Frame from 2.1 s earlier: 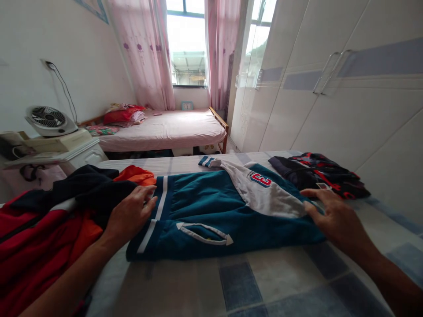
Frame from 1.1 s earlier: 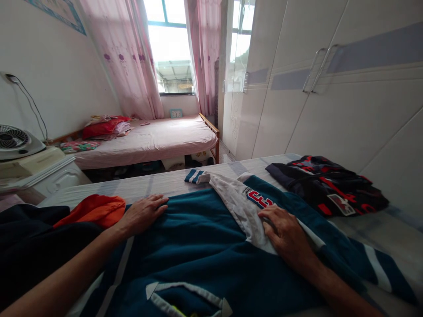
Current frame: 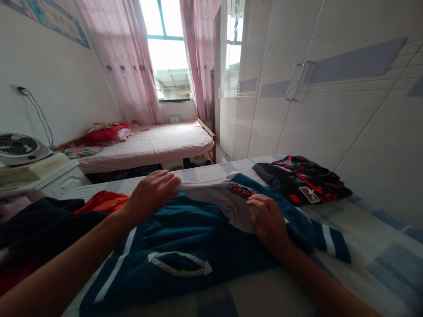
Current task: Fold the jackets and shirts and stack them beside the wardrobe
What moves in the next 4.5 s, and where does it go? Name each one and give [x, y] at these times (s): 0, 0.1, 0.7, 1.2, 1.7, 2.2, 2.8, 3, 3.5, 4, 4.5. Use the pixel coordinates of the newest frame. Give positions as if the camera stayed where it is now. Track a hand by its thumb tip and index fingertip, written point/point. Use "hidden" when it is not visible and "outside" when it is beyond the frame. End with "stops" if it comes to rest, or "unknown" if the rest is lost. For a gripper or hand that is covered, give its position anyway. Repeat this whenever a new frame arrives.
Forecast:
teal jacket with grey sleeves: [211, 227] [212, 229] [212, 231] [211, 233] [208, 230] [207, 233] [212, 238] [216, 239] [217, 237] [216, 235] [211, 239]
left hand: [177, 191]/[177, 188] [165, 222]/[168, 217] [121, 272]/[148, 258] [141, 272]/[153, 252] [155, 201]/[159, 193] [147, 197]/[153, 195] [168, 211]/[171, 203] [177, 219]/[174, 207] unknown
right hand: [253, 211]/[246, 202] [255, 215]/[248, 200] [273, 241]/[261, 240] [259, 227]/[249, 222] [249, 176]/[247, 178] [249, 173]/[244, 169] [246, 184]/[242, 184] [228, 190]/[229, 193] [239, 195]/[241, 200] [259, 202]/[257, 204] [267, 165]/[266, 161]

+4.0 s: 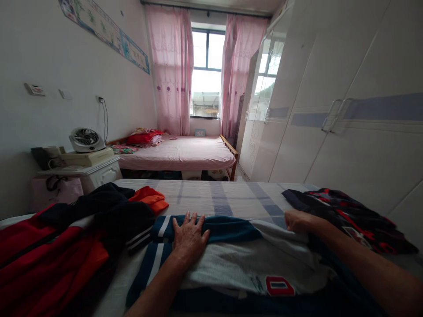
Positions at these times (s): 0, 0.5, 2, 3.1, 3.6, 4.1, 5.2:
teal jacket with grey sleeves: [241, 260] [240, 262] [245, 263] [235, 267] [239, 263] [235, 260] [242, 256]
left hand: [208, 231]/[205, 217] [208, 228]/[201, 213] [223, 235]/[246, 227] [214, 307]/[237, 282] [186, 233]/[184, 226] [158, 224]/[161, 214] [206, 267]/[209, 243]
right hand: [293, 234]/[292, 235] [311, 195]/[308, 191] [310, 249]/[290, 238] [306, 238]/[283, 225] unknown

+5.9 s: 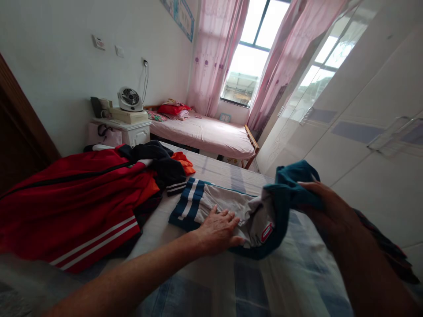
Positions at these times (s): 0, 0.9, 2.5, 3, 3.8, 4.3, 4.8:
teal jacket with grey sleeves: [241, 216] [216, 207] [343, 189] [365, 225] [341, 214] stops
red jacket with black sleeves: [83, 203] [83, 203] [83, 203] [83, 203] [83, 203] [75, 199] [103, 190]
left hand: [245, 243]/[242, 221] [199, 218]/[199, 216] unknown

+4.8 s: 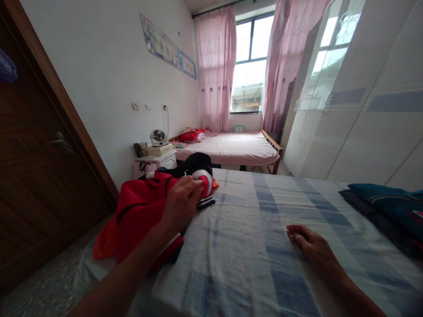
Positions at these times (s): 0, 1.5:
red jacket with black sleeves: [155, 207] [281, 274]
left hand: [202, 189]/[204, 194] [199, 246]/[196, 237]
right hand: [294, 233]/[287, 228] outside

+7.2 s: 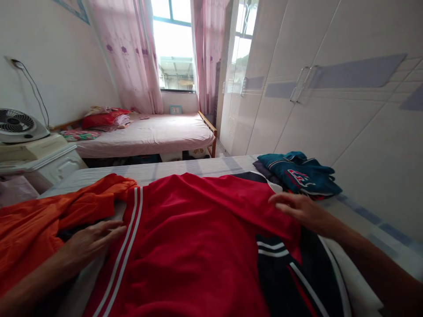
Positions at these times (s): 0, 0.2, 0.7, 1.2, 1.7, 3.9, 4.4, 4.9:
red jacket with black sleeves: [205, 242] [203, 236] [203, 224] [204, 231] [202, 224] [192, 211] [191, 210] [193, 226]
left hand: [121, 232]/[121, 230] [140, 201]/[129, 205] [128, 195]/[127, 195] [125, 220]/[125, 217] [144, 187]/[142, 189] [104, 238]/[112, 244] [105, 237]/[120, 232] [108, 246]/[106, 241]
right hand: [275, 205]/[267, 206] [254, 175]/[253, 170] [264, 154]/[262, 156] [257, 162]/[257, 164] [240, 166]/[241, 165] [278, 181]/[277, 178] [274, 180]/[267, 181] [302, 222]/[297, 219]

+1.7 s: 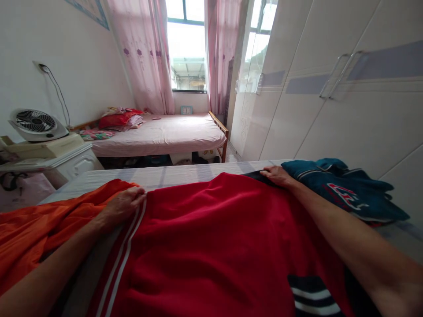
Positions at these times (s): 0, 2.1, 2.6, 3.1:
red jacket with black sleeves: [215, 242] [205, 231] [204, 231] [206, 252]
left hand: [151, 194]/[149, 196] [99, 262]/[111, 267] [99, 263]/[120, 252] [97, 283]/[101, 266]
right hand: [260, 172]/[261, 171] [320, 199]/[316, 194] [315, 198]/[302, 197] [364, 264]/[349, 254]

